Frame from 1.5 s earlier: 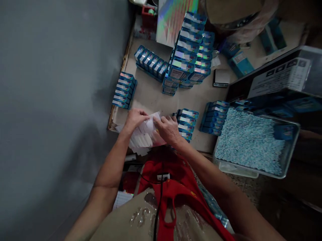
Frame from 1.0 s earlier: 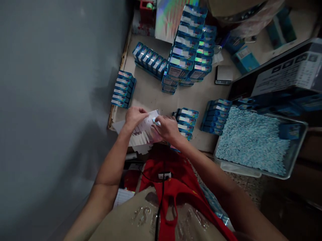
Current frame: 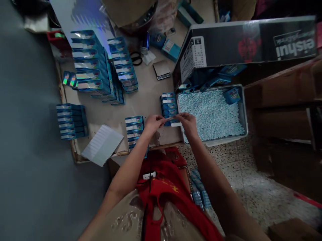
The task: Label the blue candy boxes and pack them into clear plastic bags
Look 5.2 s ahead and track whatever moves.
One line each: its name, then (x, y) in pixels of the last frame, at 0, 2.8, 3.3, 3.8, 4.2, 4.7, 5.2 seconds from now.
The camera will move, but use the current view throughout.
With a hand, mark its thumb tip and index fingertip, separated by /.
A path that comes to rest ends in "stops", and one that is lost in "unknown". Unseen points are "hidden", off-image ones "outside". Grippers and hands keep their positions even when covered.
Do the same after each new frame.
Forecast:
white sheet of holographic labels: (103, 145) (103, 145) (103, 145) (103, 145) (103, 150) (112, 146) (102, 150)
small holographic label strip: (171, 119) (167, 113) (168, 113) (166, 112) hidden hidden hidden
left hand: (166, 119)/(165, 122) (162, 114)/(161, 115) (163, 114)/(162, 114) (167, 116)/(163, 113) (95, 165)/(88, 168) (100, 162)/(89, 164) (87, 172)/(85, 166)
right hand: (176, 115)/(176, 118) (172, 112)/(174, 108) (172, 112)/(177, 107) (177, 113)/(179, 113) (99, 151)/(99, 145) (111, 143)/(112, 133) (100, 154)/(100, 144)

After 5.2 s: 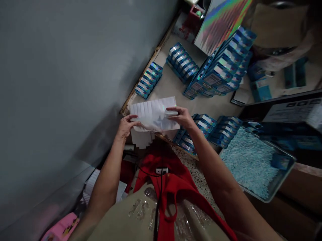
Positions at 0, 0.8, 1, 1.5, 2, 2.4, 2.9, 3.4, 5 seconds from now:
white sheet of holographic labels: (154, 115) (168, 118) (170, 121) (163, 114) (160, 120) (162, 121) (162, 121) (161, 109) (161, 109)
small holographic label strip: hidden hidden hidden hidden hidden hidden hidden (183, 133) (219, 137)
left hand: (141, 123)/(138, 117) (179, 106)/(175, 107) (183, 105)/(180, 108) (149, 92)/(149, 91) (149, 104)/(147, 106) (147, 105)/(147, 108) (147, 107)/(144, 109) (153, 95)/(150, 89) unknown
right hand: (168, 118)/(167, 110) (189, 103)/(186, 100) (188, 104)/(185, 103) (195, 102)/(194, 105) (177, 101)/(176, 98) (149, 111)/(143, 105) (149, 117)/(144, 111) (192, 132)/(189, 133) (227, 133)/(224, 136)

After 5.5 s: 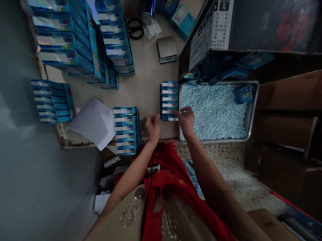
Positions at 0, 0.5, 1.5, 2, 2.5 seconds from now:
small holographic label strip: (170, 116) (168, 122) (168, 120) stops
display pack of blue candy boxes: (126, 131) (126, 131) (126, 131) (125, 136) (138, 153)
left hand: (158, 114)/(157, 116) (162, 121)/(161, 122) (164, 134)/(161, 134) (102, 141)/(113, 135) (128, 152)/(134, 142)
right hand: (174, 108)/(181, 111) (169, 120)/(176, 117) (173, 121)/(179, 118) (134, 135)/(138, 123) (139, 150)/(143, 138)

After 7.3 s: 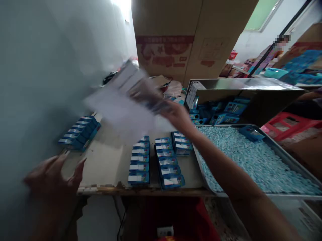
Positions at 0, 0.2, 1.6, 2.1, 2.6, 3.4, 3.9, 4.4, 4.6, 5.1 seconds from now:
white sheet of holographic labels: (128, 102) (176, 53) (168, 114) stops
display pack of blue candy boxes: (139, 161) (139, 161) (139, 161) (139, 161) (139, 161) (142, 152) (142, 170) (140, 179) (138, 194) (137, 197)
stack of clear plastic bags: (159, 82) (159, 82) (153, 79) (180, 86) (232, 99) (234, 157) stops
single clear plastic bag: hidden hidden hidden hidden hidden (276, 197) (267, 188) (267, 120) (197, 126) (156, 140)
left hand: (87, 163)/(79, 157) (114, 136)/(110, 132) (117, 139)/(114, 139) (119, 138)/(116, 138) (126, 132)/(121, 133) (160, 174)/(135, 166) (155, 191)/(132, 179) (139, 196)/(137, 191) (139, 220)/(133, 201) (115, 214)/(120, 207)
right hand: (159, 110)/(157, 108) (187, 86)/(185, 75) (146, 91)/(148, 89) unknown

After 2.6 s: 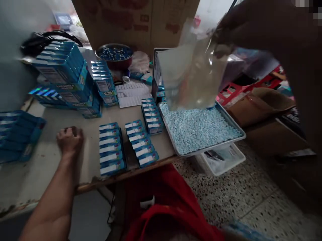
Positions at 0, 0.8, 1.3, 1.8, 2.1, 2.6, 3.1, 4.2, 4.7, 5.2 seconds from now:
display pack of blue candy boxes: (111, 149) (112, 145) (116, 164) (113, 173) (113, 187) (112, 191) stops
stack of clear plastic bags: (190, 75) (194, 128) stops
single clear plastic bag: hidden (217, 149) (213, 144) (214, 94) (158, 107) (121, 129) (100, 141) (107, 145) (113, 142) (100, 143)
left hand: (83, 126)/(77, 129) (134, 160)/(102, 162) (130, 178)/(96, 180) (112, 190)/(111, 185) (115, 211)/(108, 196) (88, 217)/(94, 206) (82, 159)/(85, 158) (91, 163)/(97, 161) (95, 156)/(98, 157) (88, 165)/(89, 169)
right hand: (260, 6)/(235, 46) (201, 147)/(199, 149) (196, 142)/(194, 145) (205, 109)/(217, 116) (143, 118)/(157, 121) unknown

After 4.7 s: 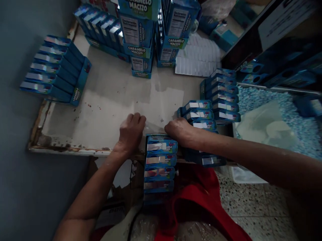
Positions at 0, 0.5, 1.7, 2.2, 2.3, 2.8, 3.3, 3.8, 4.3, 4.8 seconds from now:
display pack of blue candy boxes: (160, 169) (160, 169) (157, 165) (160, 160) (160, 159) (159, 161) (159, 162) (170, 171) (162, 151) (163, 152)
single clear plastic bag: (162, 112) (159, 112) (158, 103) (149, 110) (151, 111) (151, 110) (153, 116) (163, 134) (158, 127) (159, 127)
left hand: (139, 122)/(142, 124) (143, 136)/(143, 140) (135, 146)/(130, 147) (136, 140)/(135, 148) (134, 139)/(135, 143) (135, 143)/(135, 149) (141, 158)/(141, 164) (151, 196)/(148, 204) (149, 173)/(144, 171) (154, 193)/(138, 167)

